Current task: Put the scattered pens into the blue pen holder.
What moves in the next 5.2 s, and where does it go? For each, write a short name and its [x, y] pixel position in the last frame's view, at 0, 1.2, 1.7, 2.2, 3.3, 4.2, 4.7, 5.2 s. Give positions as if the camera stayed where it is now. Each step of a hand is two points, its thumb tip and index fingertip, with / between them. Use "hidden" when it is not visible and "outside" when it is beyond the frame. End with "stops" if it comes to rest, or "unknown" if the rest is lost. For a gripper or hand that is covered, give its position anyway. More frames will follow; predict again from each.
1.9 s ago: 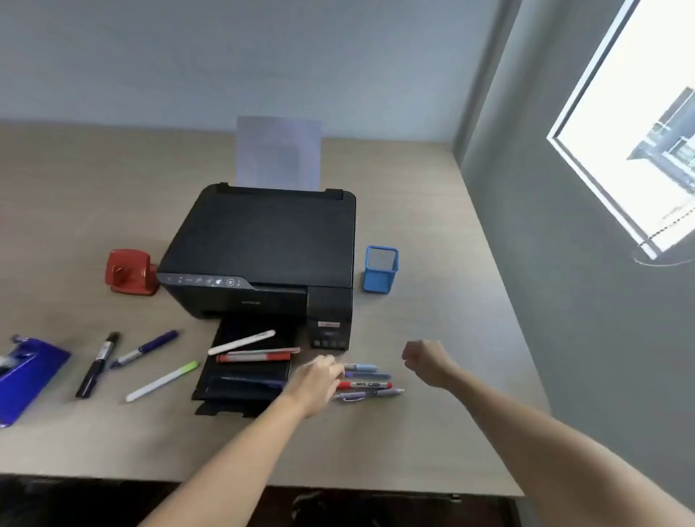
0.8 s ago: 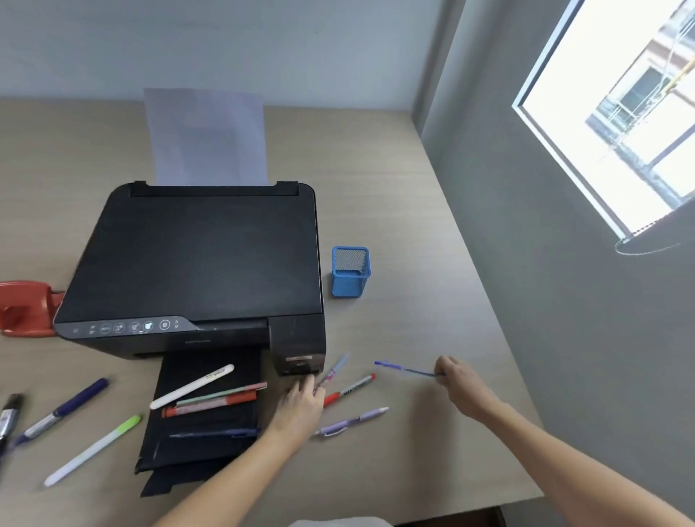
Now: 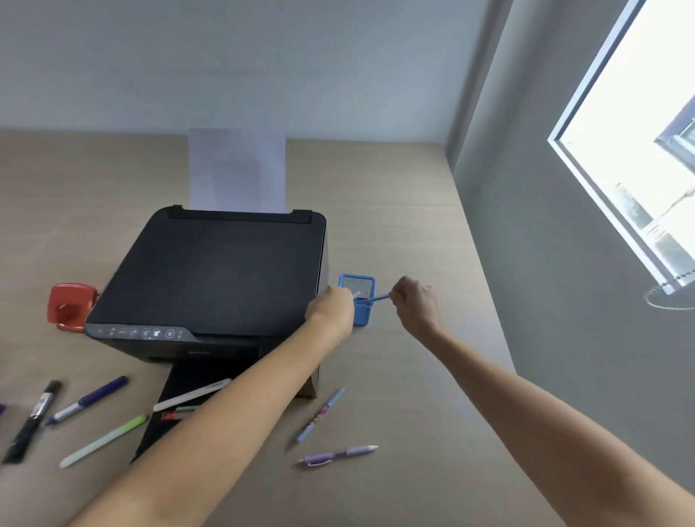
light blue patterned pen: [321, 413] [380, 373] [398, 257] [363, 287] hidden hidden hidden hidden
lavender click pen: [338, 455] [345, 437] [355, 282] hidden hidden hidden hidden hidden
white pen: [192, 394] [192, 394] [192, 394] [192, 394] [200, 394] [107, 406] [294, 266] hidden
orange-capped pen: [179, 415] [179, 415] [179, 415] [179, 415] [208, 412] [131, 400] [299, 280] hidden
thin pastel green pen: [189, 407] [189, 407] [189, 407] [189, 407] [195, 392] [186, 445] [390, 325] hidden
dark blue ballpoint pen: [202, 444] [202, 444] [202, 444] [202, 444] [202, 444] [204, 448] [399, 329] hidden
left hand: [333, 311]/[335, 304] [318, 508]/[309, 480] [344, 291]/[338, 286] [327, 312]/[330, 305] [185, 417]/[183, 395] [94, 428]/[74, 451] [284, 282]/[301, 268] [349, 279]/[344, 272]
right hand: [395, 295]/[394, 299] [410, 393]/[406, 396] [377, 283]/[378, 281] [373, 284]/[381, 270] [261, 409]/[251, 397] [239, 444]/[238, 450] [428, 343]/[425, 346] [374, 289]/[379, 299]

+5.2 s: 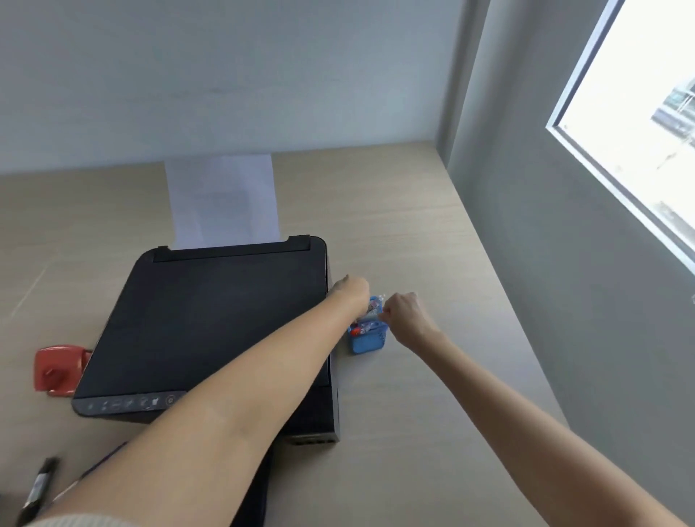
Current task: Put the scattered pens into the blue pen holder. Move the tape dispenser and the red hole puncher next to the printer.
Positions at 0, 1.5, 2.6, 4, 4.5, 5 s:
black marker: [38, 489] [37, 486] [327, 294] [357, 281] stops
blue and silver marker: hidden [28, 485] [314, 277] [377, 289] stops
white pen with green cap: hidden [113, 519] [384, 317] [383, 297] stops
left hand: [358, 308]/[351, 298] [26, 507]/[13, 516] [306, 278]/[316, 277] [357, 253]/[354, 284] [357, 241]/[350, 268] [203, 241]/[230, 257]
right hand: [387, 314]/[394, 326] [132, 493]/[138, 484] [408, 319]/[405, 322] [380, 318]/[382, 304] [409, 312]/[402, 283] [296, 258]/[284, 248]

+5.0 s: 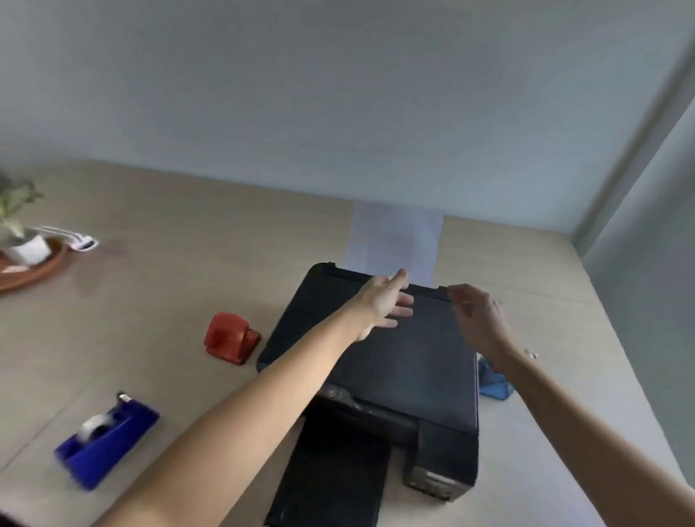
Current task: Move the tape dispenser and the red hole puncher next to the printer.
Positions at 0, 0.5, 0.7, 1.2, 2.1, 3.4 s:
blue tape dispenser: [106, 440] [111, 433] [119, 446] [121, 436] [491, 387] [481, 431]
red hole puncher: [231, 338] [231, 338] [231, 338] [203, 343] [573, 320] [533, 402]
left hand: [404, 271]/[408, 289] [112, 426]/[81, 400] [92, 465]/[76, 444] [92, 445]/[81, 436] [511, 416]/[487, 391] [519, 454]/[483, 429]
right hand: [459, 306]/[447, 295] [237, 320]/[230, 314] [220, 335]/[234, 320] [206, 335]/[208, 334] [599, 328]/[610, 333] [552, 408]/[555, 411]

